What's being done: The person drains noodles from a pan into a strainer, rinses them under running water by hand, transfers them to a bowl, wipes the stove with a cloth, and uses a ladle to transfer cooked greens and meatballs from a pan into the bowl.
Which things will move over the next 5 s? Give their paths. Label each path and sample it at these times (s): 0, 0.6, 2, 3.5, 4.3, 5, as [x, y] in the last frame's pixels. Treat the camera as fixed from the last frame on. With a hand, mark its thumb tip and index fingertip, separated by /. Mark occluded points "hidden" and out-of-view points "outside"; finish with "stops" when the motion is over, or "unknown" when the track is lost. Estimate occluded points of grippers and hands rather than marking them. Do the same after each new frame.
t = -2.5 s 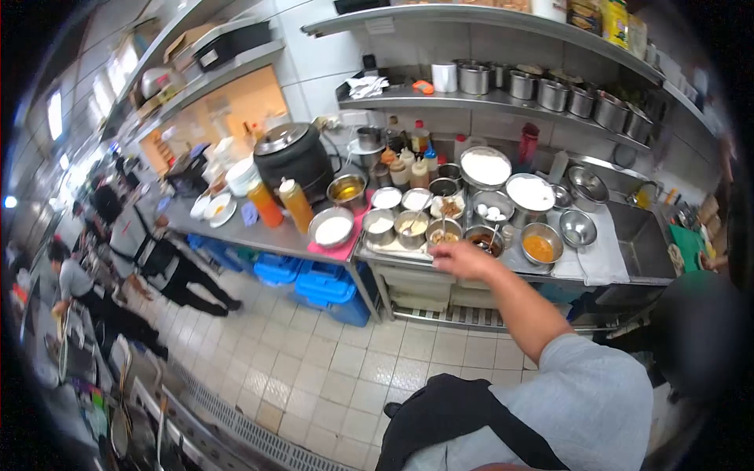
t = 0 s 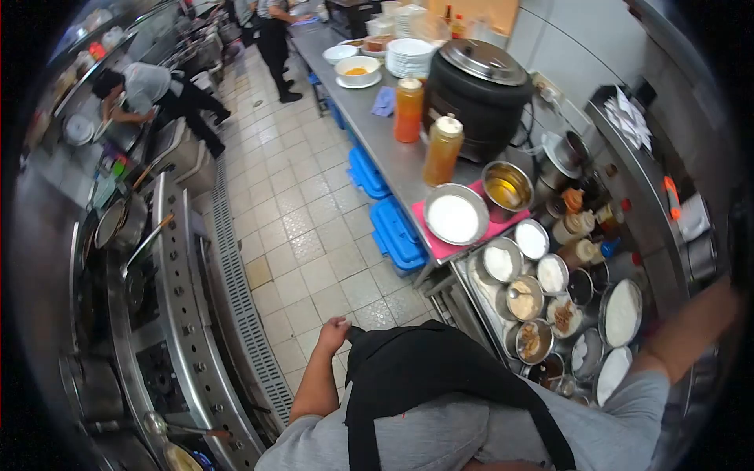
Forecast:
gold foil-wrapped seasoning cube: hidden [306, 282] [323, 425] [319, 442] [308, 454] [279, 455]

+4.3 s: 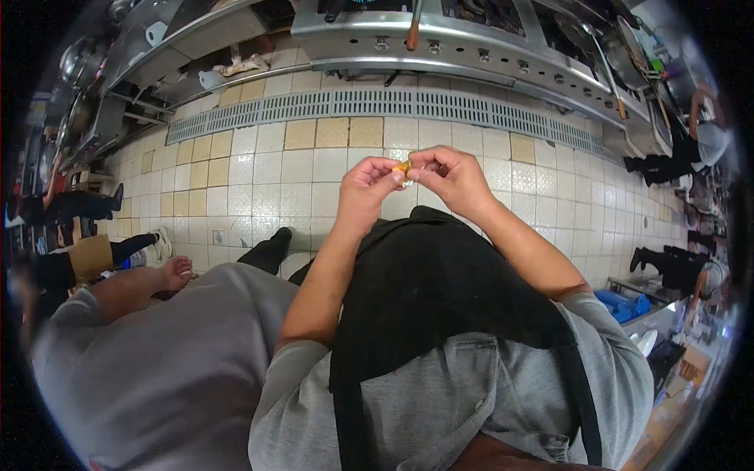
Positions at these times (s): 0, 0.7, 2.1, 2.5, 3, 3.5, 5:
gold foil-wrapped seasoning cube: [403, 171] [402, 120] [374, 102] [394, 143] [429, 243] [430, 180] [321, 113]
left hand: [398, 172]/[398, 166] [400, 122]/[396, 118] [371, 108]/[364, 104] [394, 151]/[388, 150] [418, 249]/[415, 249] [433, 177]/[423, 180] [318, 121]/[325, 122]
right hand: [415, 173]/[415, 162] [407, 121]/[403, 109] outside [414, 147]/[391, 151] [444, 239]/[425, 247] [425, 170]/[424, 171] [327, 99]/[318, 106]

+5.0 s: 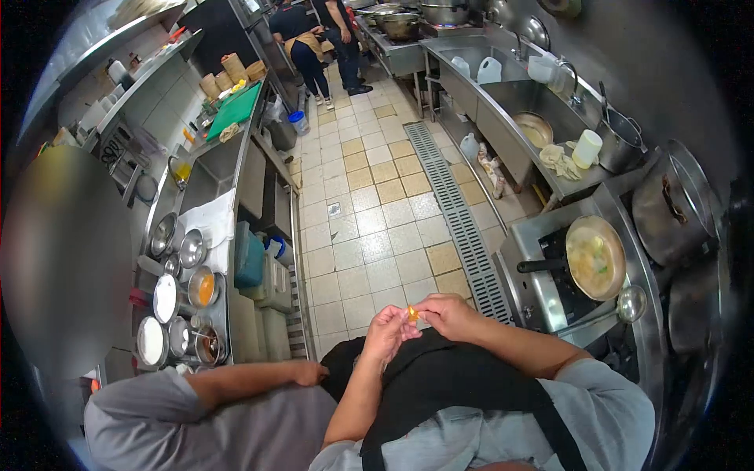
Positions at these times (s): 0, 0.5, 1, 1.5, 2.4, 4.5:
gold foil-wrapped seasoning cube: [412, 313] [407, 286] [367, 257] [193, 315] hidden hidden
left hand: [406, 312]/[408, 317] [400, 284]/[404, 288] [362, 257]/[365, 255] [195, 312]/[194, 315] unknown
right hand: [422, 316]/[416, 310] [412, 289]/[409, 283] [369, 250]/[372, 251] [324, 236]/[326, 238] [363, 294]/[371, 296] [426, 309]/[423, 319]

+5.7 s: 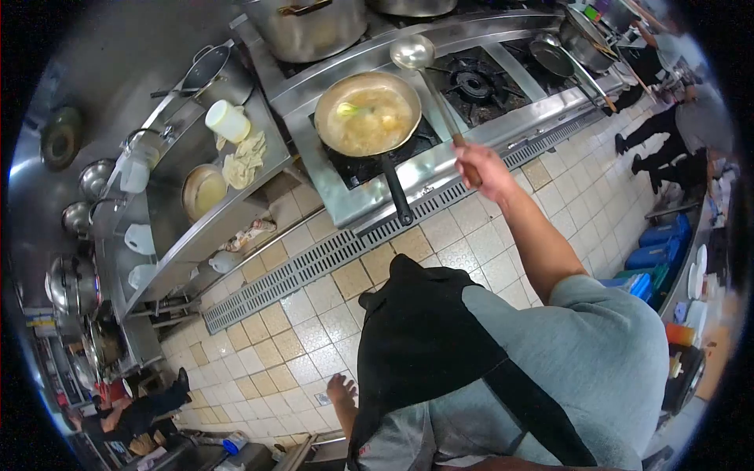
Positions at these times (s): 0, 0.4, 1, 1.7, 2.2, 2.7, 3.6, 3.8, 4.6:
long steel ladle with wooden handle: [443, 111] [431, 132] [404, 159] [426, 177] [416, 188] [416, 198] [432, 162] [436, 158] [450, 142]
green bok choy: [351, 111] [351, 111] [346, 128] [379, 138] [376, 145] [374, 146] [357, 157] [355, 154] [378, 100]
left hand: [342, 376]/[341, 374] [343, 342]/[340, 338] [359, 371]/[356, 367] [350, 341]/[349, 339] [360, 364]/[359, 361] [331, 330]/[331, 328] [353, 154]/[334, 156] [355, 149]/[342, 147] [311, 243]/[310, 241]
right hand: [460, 153]/[454, 152] [454, 184]/[449, 162] [441, 209]/[431, 184] [471, 233]/[465, 201] [462, 253]/[456, 218] [455, 270]/[453, 235] [506, 206]/[484, 183] [509, 199]/[486, 179] [493, 190]/[475, 175]

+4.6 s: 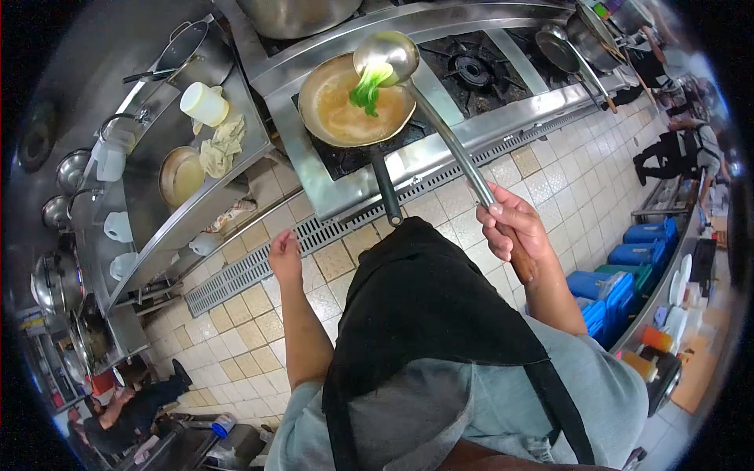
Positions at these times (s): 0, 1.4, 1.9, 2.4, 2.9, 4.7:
long steel ladle with wooden handle: [450, 144] [641, 312] [683, 320] [689, 312] [688, 303] [599, 196]
green bok choy: [370, 86] [657, 278] [698, 297] [699, 300] [697, 288] hidden
left hand: [293, 236]/[292, 233] [480, 241]/[475, 241] [557, 176]/[553, 176] [587, 212]/[581, 210] [591, 210]/[585, 207] [491, 331]/[485, 331]
right hand: [494, 205]/[475, 184] [631, 331]/[628, 327] [675, 330]/[675, 325] [684, 319]/[684, 316] [682, 308]/[682, 305] [621, 228]/[607, 202]

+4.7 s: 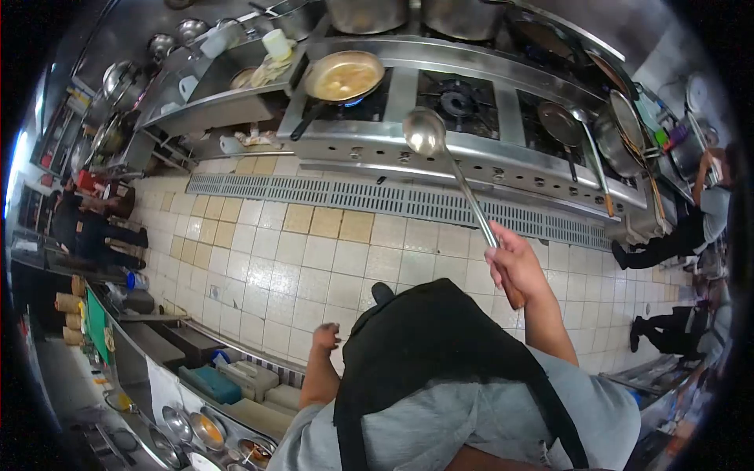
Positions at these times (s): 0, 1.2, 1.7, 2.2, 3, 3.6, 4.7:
long steel ladle with wooden handle: [468, 197] [346, 89] [329, 105] [336, 109] [308, 115] [289, 117] [322, 157]
pale round meatball: [344, 88] [304, 53] [286, 72] [291, 69] [281, 68] [267, 71] [306, 86]
pale round meatball: [332, 86] [293, 50] [275, 72] [279, 69] [271, 68] [258, 68] [297, 80]
left hand: [338, 324]/[337, 324] [292, 285]/[294, 287] [253, 270]/[255, 270] [249, 233]/[251, 235] [249, 203]/[251, 206] [241, 199]/[243, 203] [253, 202]/[256, 204]
right hand: [490, 253]/[490, 223] [360, 96]/[360, 99] [332, 133]/[342, 123] [333, 137]/[348, 122] [300, 159]/[315, 136] [274, 155]/[292, 139] [304, 198]/[321, 181]

